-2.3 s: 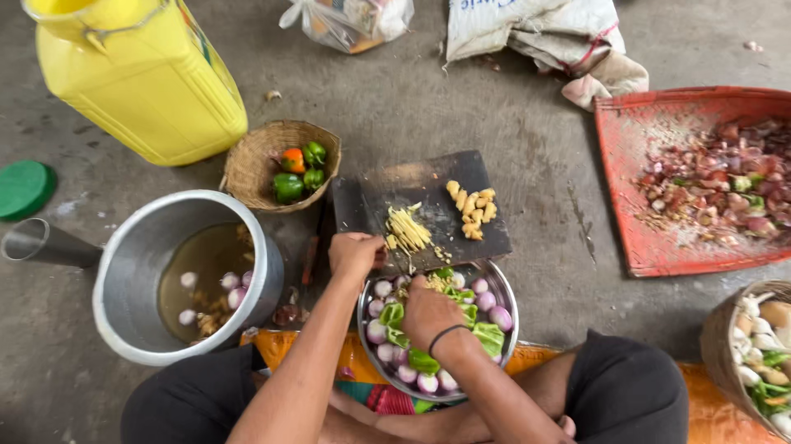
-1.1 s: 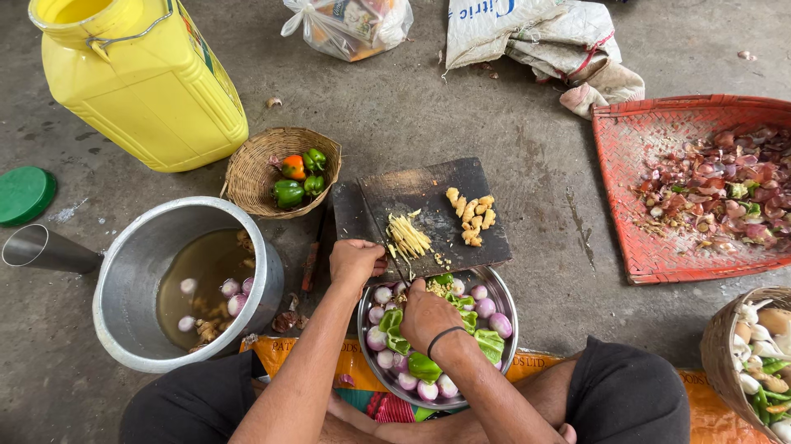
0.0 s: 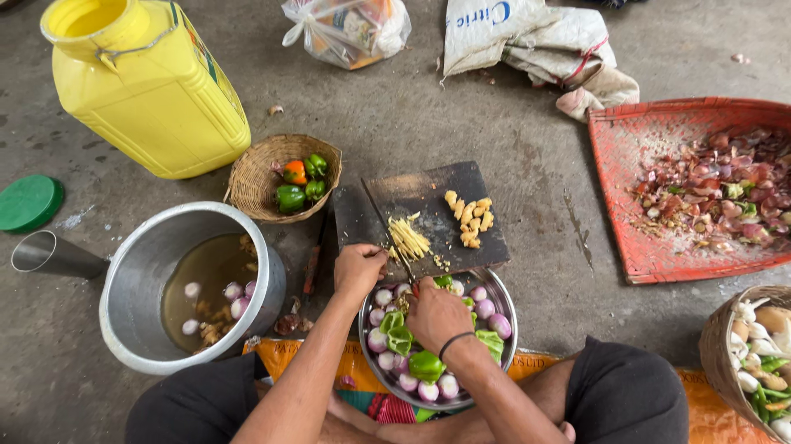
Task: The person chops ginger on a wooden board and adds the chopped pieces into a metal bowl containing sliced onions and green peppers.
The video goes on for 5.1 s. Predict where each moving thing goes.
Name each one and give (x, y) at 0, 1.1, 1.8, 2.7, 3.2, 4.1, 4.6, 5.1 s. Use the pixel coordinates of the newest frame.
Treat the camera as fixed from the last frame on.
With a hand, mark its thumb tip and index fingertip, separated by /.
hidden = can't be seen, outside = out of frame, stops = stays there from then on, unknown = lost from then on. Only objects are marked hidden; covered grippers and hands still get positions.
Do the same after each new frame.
long knife with red handle: (395, 247) (391, 264) (394, 256) (431, 256) (431, 257) (435, 246) (507, 234) (523, 235)
left hand: (384, 256)/(384, 258) (387, 264)/(388, 259) (382, 256)/(383, 250) (403, 254)/(408, 250) (389, 241)/(411, 222) (394, 251)/(396, 241) (485, 233)/(475, 223) (486, 233)/(487, 219)
right hand: (415, 303)/(426, 296) (427, 319)/(433, 307) (422, 313)/(428, 304) (438, 300)/(450, 294) (438, 300)/(451, 293) (455, 308)/(469, 304) (504, 298)/(518, 309) (517, 300)/(531, 311)

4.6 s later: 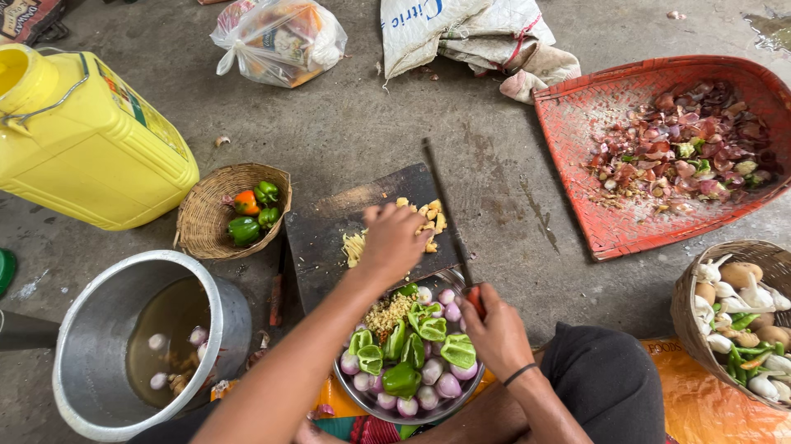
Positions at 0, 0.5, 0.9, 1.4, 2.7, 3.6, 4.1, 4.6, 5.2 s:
long knife with red handle: (455, 232) (474, 229) (468, 231) (343, 286) (343, 288) (336, 285) (333, 283) (335, 285) (343, 276)
small peeled ginger piece: hidden hidden (399, 209) (328, 270) stops
left hand: (434, 233)/(424, 224) (439, 231)/(439, 217) (442, 230)/(437, 206) (332, 278)/(324, 274) (326, 265)/(326, 268) (326, 268)/(326, 271) (322, 270)/(325, 270) stops
right hand: (461, 299)/(478, 307) (475, 298)/(493, 307) (468, 302)/(483, 310) (374, 342)/(392, 340) (376, 340)/(384, 333) (372, 337)/(381, 330) (359, 338)/(377, 331) (367, 337)/(377, 323) (380, 326)/(393, 320)

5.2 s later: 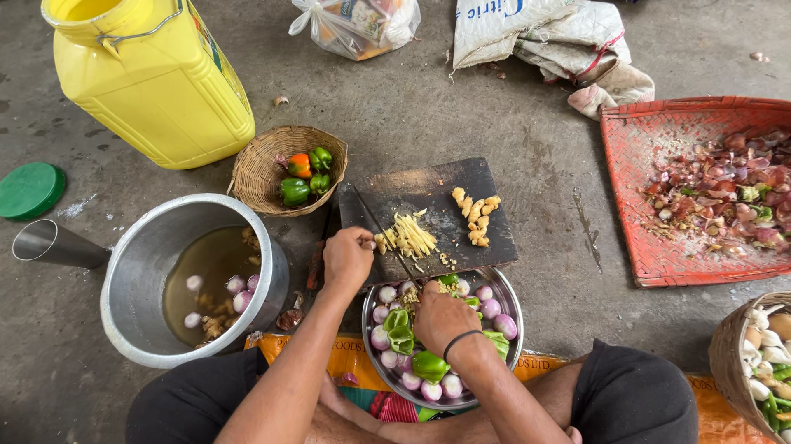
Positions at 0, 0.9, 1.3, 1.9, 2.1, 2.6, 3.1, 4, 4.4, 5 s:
left hand: (370, 243)/(371, 240) (372, 243)/(373, 240) (372, 245)/(373, 242) (379, 238)/(387, 236) (382, 236)/(386, 235) (376, 235)/(381, 235) (377, 238)/(381, 235) (371, 238)/(376, 232) (363, 221)/(360, 214) (493, 206)/(499, 197)
right hand: (422, 304)/(434, 301) (416, 317)/(425, 306) (408, 317)/(421, 309) (415, 311)/(428, 304) (414, 314)/(428, 300) (412, 317)/(426, 303) (409, 317)/(420, 307) (406, 307)/(422, 303) (411, 322)/(427, 311) (400, 330)/(407, 330)

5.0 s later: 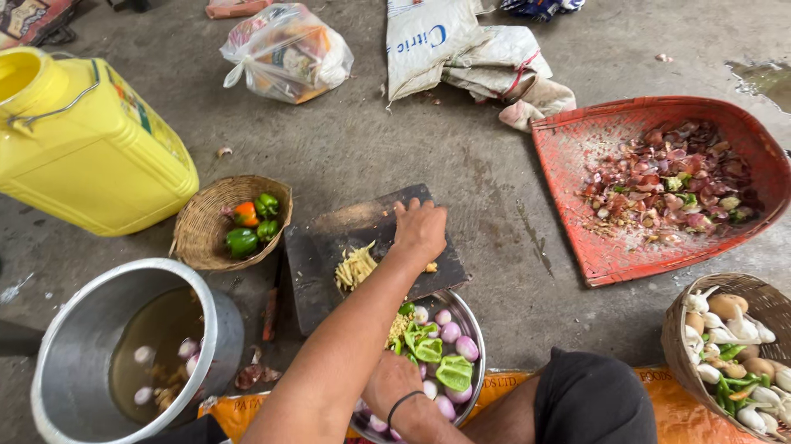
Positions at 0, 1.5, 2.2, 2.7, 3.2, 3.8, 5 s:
left hand: (435, 229)/(440, 220) (320, 290)/(321, 285) (317, 289)/(320, 285) (317, 291)/(318, 287) (315, 289)/(319, 283) (313, 291)/(316, 288) (312, 292)/(325, 284)
right hand: (356, 371)/(365, 369) (361, 358)/(372, 350) (351, 352)/(370, 343) (353, 343)/(368, 334) (351, 351)/(369, 342) (346, 344)/(358, 349) (379, 348)/(385, 340)

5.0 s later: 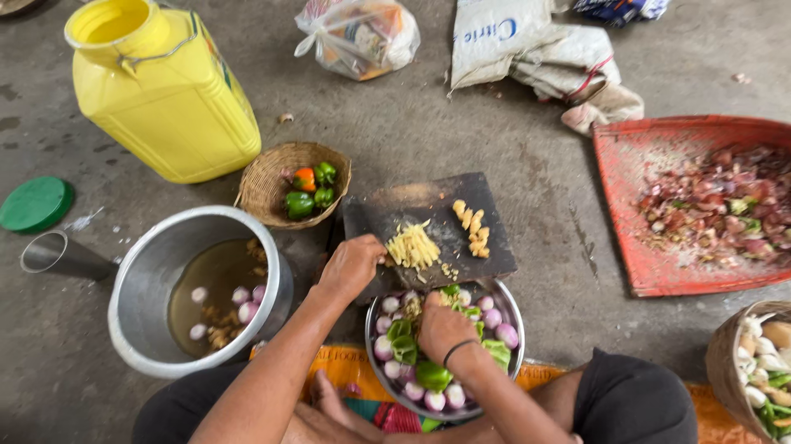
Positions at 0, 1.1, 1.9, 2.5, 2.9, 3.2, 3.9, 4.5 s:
long knife with red handle: (397, 263) (392, 258) (385, 254) (385, 259) (419, 250) (415, 255) (414, 242) (410, 254)
small peeled ginger piece: (387, 258) (384, 250) (383, 249) (382, 251) (409, 246) (408, 252) (397, 248) (395, 253)
left hand: (371, 254)/(384, 249) (373, 253)/(381, 248) (372, 255)/(377, 251) (374, 254)/(376, 250) (406, 256)/(410, 254) (403, 257)/(406, 258) (394, 242)/(395, 233) (390, 262)/(391, 248)
right hand: (429, 317)/(434, 310) (421, 319)/(428, 308) (414, 317)/(423, 308) (411, 320)/(421, 311) (447, 312)/(460, 297) (441, 317)/(452, 305) (433, 297)/(450, 294) (434, 319)/(444, 307)

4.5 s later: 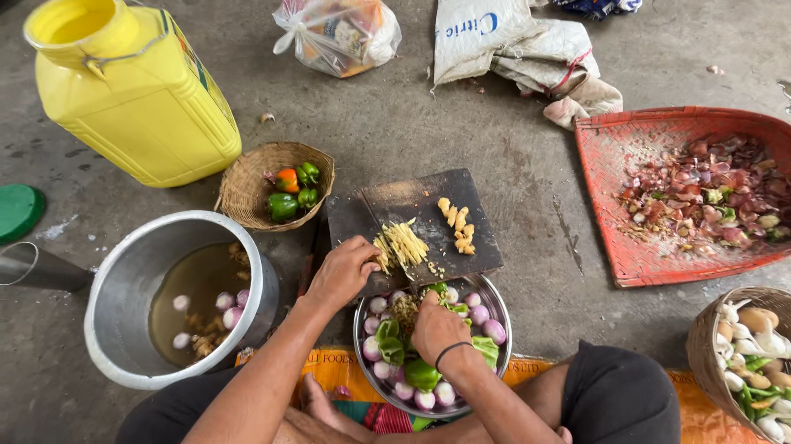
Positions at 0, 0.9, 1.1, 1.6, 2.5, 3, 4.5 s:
long knife with red handle: (397, 258) (401, 249) (403, 252) (451, 244) (432, 258) (432, 252) (427, 249)
left hand: (378, 267)/(377, 252) (376, 261)/(380, 249) (382, 263)/(386, 252) (401, 252)/(431, 249) (397, 227)/(403, 216) (411, 258)/(411, 233) (401, 221)/(405, 213)
right hand: (423, 322)/(432, 309) (425, 298)/(439, 288) (427, 293)/(442, 287) (464, 307)/(479, 309) (451, 318)/(469, 313) (451, 310)/(469, 306) (451, 302)/(461, 292)

